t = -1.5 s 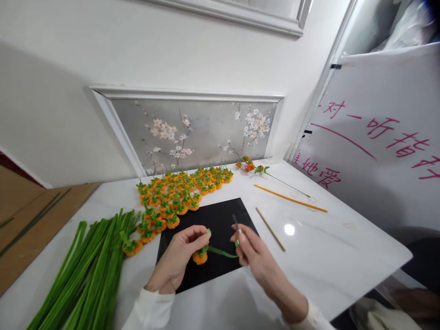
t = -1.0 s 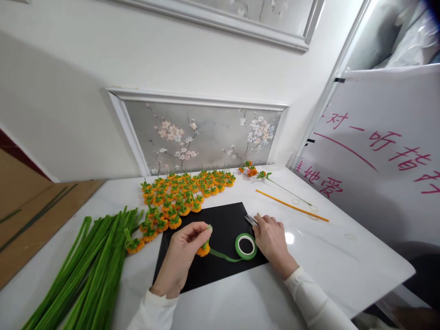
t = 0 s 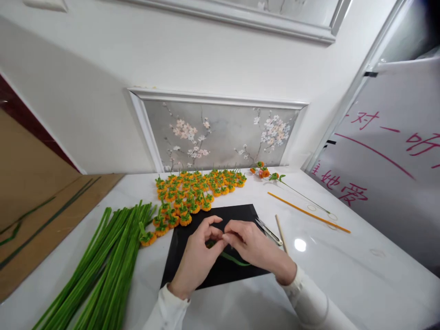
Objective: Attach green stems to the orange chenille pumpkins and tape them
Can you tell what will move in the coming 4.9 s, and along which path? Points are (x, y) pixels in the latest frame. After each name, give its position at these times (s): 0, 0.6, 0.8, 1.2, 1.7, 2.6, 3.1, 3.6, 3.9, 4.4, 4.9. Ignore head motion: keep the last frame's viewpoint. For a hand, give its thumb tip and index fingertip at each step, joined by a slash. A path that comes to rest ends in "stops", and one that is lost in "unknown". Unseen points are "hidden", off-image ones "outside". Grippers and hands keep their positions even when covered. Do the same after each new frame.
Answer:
orange chenille pumpkin with green stem: (214, 257) (217, 264) (214, 269) (212, 269) hidden hidden hidden hidden hidden hidden (216, 256)
left hand: (226, 237)/(222, 222) (226, 242)/(227, 226) (230, 244)/(227, 230) (226, 249)/(228, 237) (222, 247)/(230, 243) (223, 238)/(228, 243) (223, 239)/(227, 244) (223, 237)/(231, 242) (224, 235)/(230, 241) (219, 231)/(226, 232) (226, 235)/(230, 246)
right hand: (226, 236)/(228, 244) (230, 236)/(230, 246) (230, 238)/(230, 247) (231, 247)/(231, 255) (234, 242)/(235, 251) (234, 237)/(236, 246) (236, 234)/(230, 240) (233, 226)/(236, 249) (233, 233)/(232, 243) (238, 220)/(231, 227) (237, 231)/(232, 240)

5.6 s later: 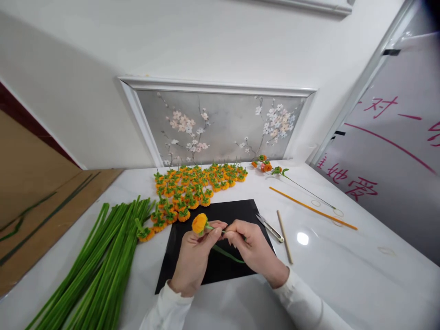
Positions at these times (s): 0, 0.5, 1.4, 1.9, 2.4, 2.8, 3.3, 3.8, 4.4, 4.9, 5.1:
orange chenille pumpkin with green stem: (200, 224) (201, 223) (199, 221) (199, 222) (202, 225) (200, 220) (209, 224) (226, 241) (199, 223) (193, 227) (206, 211)
left hand: (222, 229)/(223, 228) (222, 229)/(220, 231) (215, 223)/(215, 224) (214, 223)/(216, 226) (218, 226)/(214, 225) (214, 223)/(211, 223) (221, 228)/(217, 227) (227, 241)/(225, 247) (210, 225)/(209, 230) (204, 225)/(209, 228) (212, 226)/(215, 226)
right hand: (227, 231)/(227, 245) (228, 232)/(225, 243) (225, 232)/(222, 240) (224, 227)/(216, 246) (222, 233)/(223, 245) (218, 238)/(221, 232) (223, 235)/(220, 247) (222, 242)/(225, 249) (218, 234)/(218, 244) (218, 231)/(214, 235) (228, 207)/(226, 209)

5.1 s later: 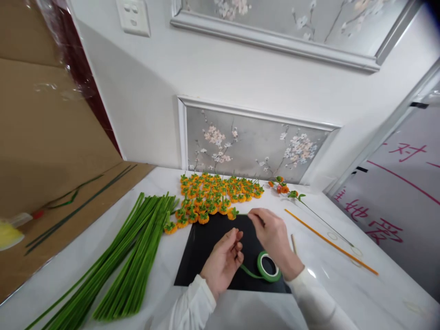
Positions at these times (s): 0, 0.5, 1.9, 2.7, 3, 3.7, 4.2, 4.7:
orange chenille pumpkin with green stem: (232, 214) (237, 207) stops
orange chenille pumpkin with green stem: hidden hidden hidden (227, 225) (238, 241) (227, 230) (227, 226) (232, 228)
roll of green floral tape: (269, 266) (269, 266) (269, 266) (269, 266) (269, 266) (269, 266) (265, 257) (260, 248)
left hand: (233, 229)/(235, 230) (223, 228)/(225, 232) (224, 229)/(224, 234) (215, 218)/(217, 218) (240, 229)/(242, 228) (231, 223)/(231, 221) (226, 217)/(231, 218) (232, 221)/(235, 220)
right hand: (252, 215)/(248, 216) (246, 200)/(246, 202) (230, 197)/(229, 197) (239, 209)/(237, 219) (251, 224)/(246, 227) (240, 247)/(238, 247) (245, 247)/(245, 250) (254, 233)/(254, 236)

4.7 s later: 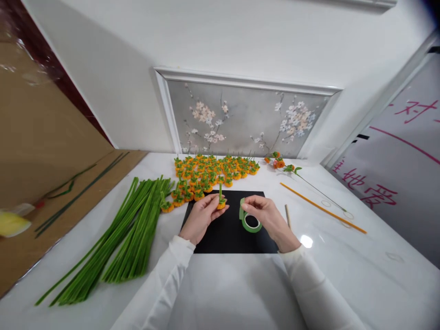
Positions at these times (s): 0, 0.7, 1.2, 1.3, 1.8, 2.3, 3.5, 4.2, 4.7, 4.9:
orange chenille pumpkin with green stem: (221, 204) (216, 206) (218, 207) (219, 207) (217, 208) (226, 212) (230, 217) stops
left hand: (220, 198)/(224, 197) (218, 198)/(221, 198) (219, 198)/(222, 199) (221, 199)/(224, 200) (219, 199)/(221, 198) (229, 209)/(227, 204) (233, 209)/(234, 212) (232, 213)/(234, 213) (232, 211)/(237, 209) (232, 210)/(237, 208)
right hand: (240, 207)/(242, 209) (239, 229)/(229, 229) (242, 207)/(244, 211) (245, 206)/(246, 209) (233, 212)/(235, 216) (235, 212)/(238, 215) (236, 211)/(234, 212) stops

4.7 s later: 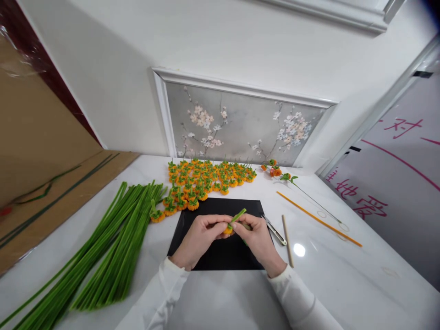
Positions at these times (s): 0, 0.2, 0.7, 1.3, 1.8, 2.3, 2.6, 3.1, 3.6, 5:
orange chenille pumpkin with green stem: (228, 230) (227, 229) (229, 221) (225, 233) (232, 221) (232, 222) (228, 231) (233, 220) (233, 224) (225, 235)
roll of green floral tape: (247, 227) (247, 227) (249, 239) (248, 238) (246, 238) (247, 238) (247, 238) (247, 237) (248, 237) (240, 250)
left hand: (231, 224)/(236, 221) (230, 223)/(236, 220) (233, 218)/(229, 214) (229, 213)/(230, 231) (239, 226)/(236, 211) (237, 221)/(238, 219) (229, 212)/(234, 241) (239, 227)/(234, 215) (233, 217)/(235, 219) (232, 238)/(237, 233)
right hand: (232, 223)/(230, 227) (232, 223)/(230, 227) (235, 221)/(236, 230) (234, 227)/(229, 233) (240, 221)/(238, 228) (239, 221)/(239, 228) (236, 226)/(235, 233) (240, 220)/(241, 228) (239, 221)/(238, 227) (236, 234)/(234, 235)

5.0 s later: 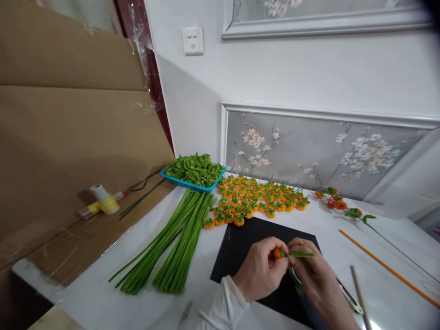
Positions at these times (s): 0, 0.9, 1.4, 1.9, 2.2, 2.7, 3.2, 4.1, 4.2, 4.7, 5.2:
orange chenille pumpkin with green stem: (278, 254) (273, 258) (284, 268) (285, 255) (279, 262) (286, 242) (288, 247) (284, 245) (284, 246) (285, 240) (283, 247)
roll of green floral tape: (297, 279) (296, 282) (298, 280) (299, 281) (299, 278) (303, 267) (308, 263) (309, 262) (309, 262) (305, 262) (309, 262)
left hand: (288, 260)/(293, 257) (287, 264)/(286, 261) (291, 257)/(284, 249) (296, 269)/(291, 251) (285, 243)/(287, 252) (294, 250)/(295, 239) (292, 238)/(297, 243) (286, 232)/(292, 238) (285, 232)/(292, 238) (294, 248)/(295, 238) (284, 230)/(289, 238)
right hand: (292, 257)/(288, 257) (287, 263)/(284, 261) (295, 265)/(288, 263) (295, 263)/(291, 259) (292, 264)/(287, 264) (295, 245)/(291, 247) (301, 246)/(293, 249) (297, 245)/(292, 249) stops

